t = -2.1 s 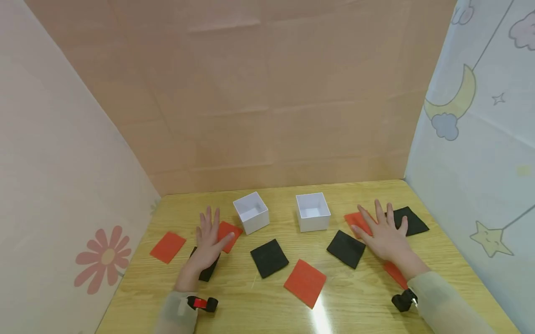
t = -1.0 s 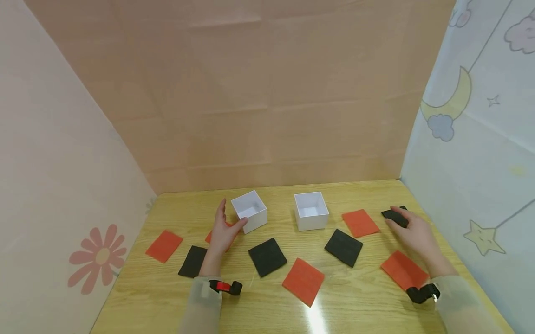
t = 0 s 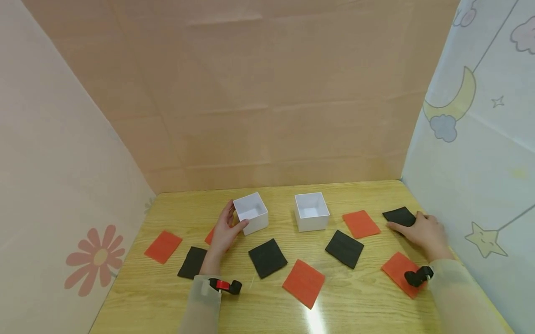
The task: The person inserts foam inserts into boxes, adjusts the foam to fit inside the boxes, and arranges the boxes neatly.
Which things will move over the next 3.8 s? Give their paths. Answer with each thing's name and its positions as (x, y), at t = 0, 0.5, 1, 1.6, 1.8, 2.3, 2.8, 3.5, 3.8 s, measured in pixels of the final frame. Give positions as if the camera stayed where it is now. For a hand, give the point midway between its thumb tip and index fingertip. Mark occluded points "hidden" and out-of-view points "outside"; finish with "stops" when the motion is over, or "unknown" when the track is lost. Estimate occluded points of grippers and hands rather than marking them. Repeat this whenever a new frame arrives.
black foam square: (400, 218) (400, 217) (398, 216) (399, 217) (399, 217) (391, 210) (365, 197) (300, 205) (273, 208)
right hand: (414, 221) (413, 221) (412, 221) (411, 221) (411, 221) (402, 210) (374, 196) (306, 208) (279, 210)

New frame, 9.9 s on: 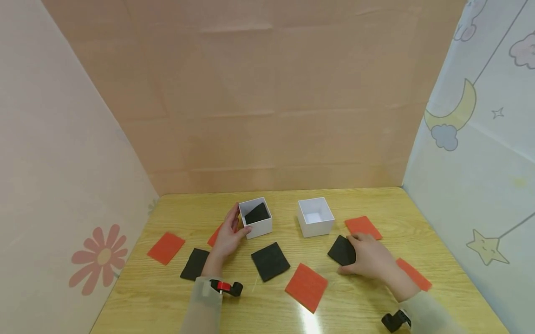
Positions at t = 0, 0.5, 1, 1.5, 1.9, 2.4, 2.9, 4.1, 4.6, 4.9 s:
black foam square: (343, 251) (340, 251) (338, 252) (337, 252) (336, 252) (337, 253) (338, 249) (305, 244) (261, 238) (249, 225)
right hand: (348, 257) (349, 260) (347, 263) (347, 262) (346, 261) (345, 260) (344, 255) (315, 249) (275, 246) (259, 231)

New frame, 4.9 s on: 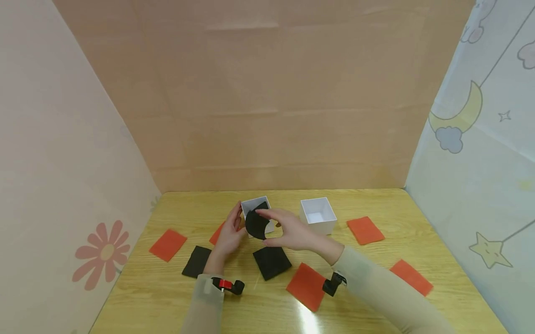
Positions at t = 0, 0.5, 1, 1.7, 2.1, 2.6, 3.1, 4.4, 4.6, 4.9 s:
black foam square: (257, 225) (255, 207) stops
right hand: (262, 230) (258, 207) (260, 211) stops

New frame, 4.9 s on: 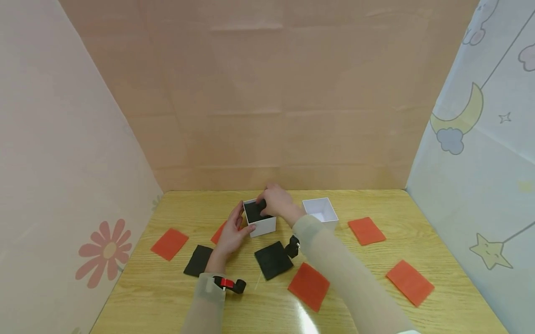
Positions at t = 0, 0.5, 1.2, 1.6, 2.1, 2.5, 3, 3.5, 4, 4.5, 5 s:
right hand: (262, 211) (266, 211) (262, 213) (265, 210) (263, 210) (267, 231) (278, 249) (278, 259) (278, 263) stops

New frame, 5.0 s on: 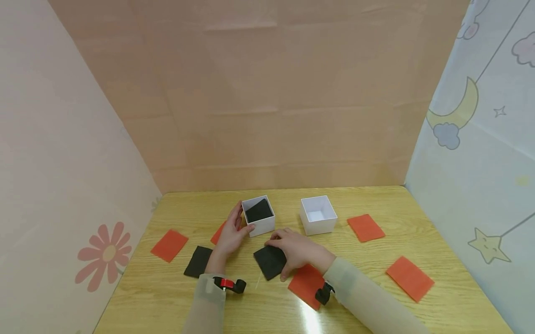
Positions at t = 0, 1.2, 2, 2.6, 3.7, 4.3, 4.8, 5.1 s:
black foam square: (270, 262) (270, 261) (268, 251) (265, 245) (264, 216) (256, 206) (256, 208) (254, 210)
right hand: (276, 265) (276, 265) (274, 255) (271, 249) (271, 219) (262, 206) stops

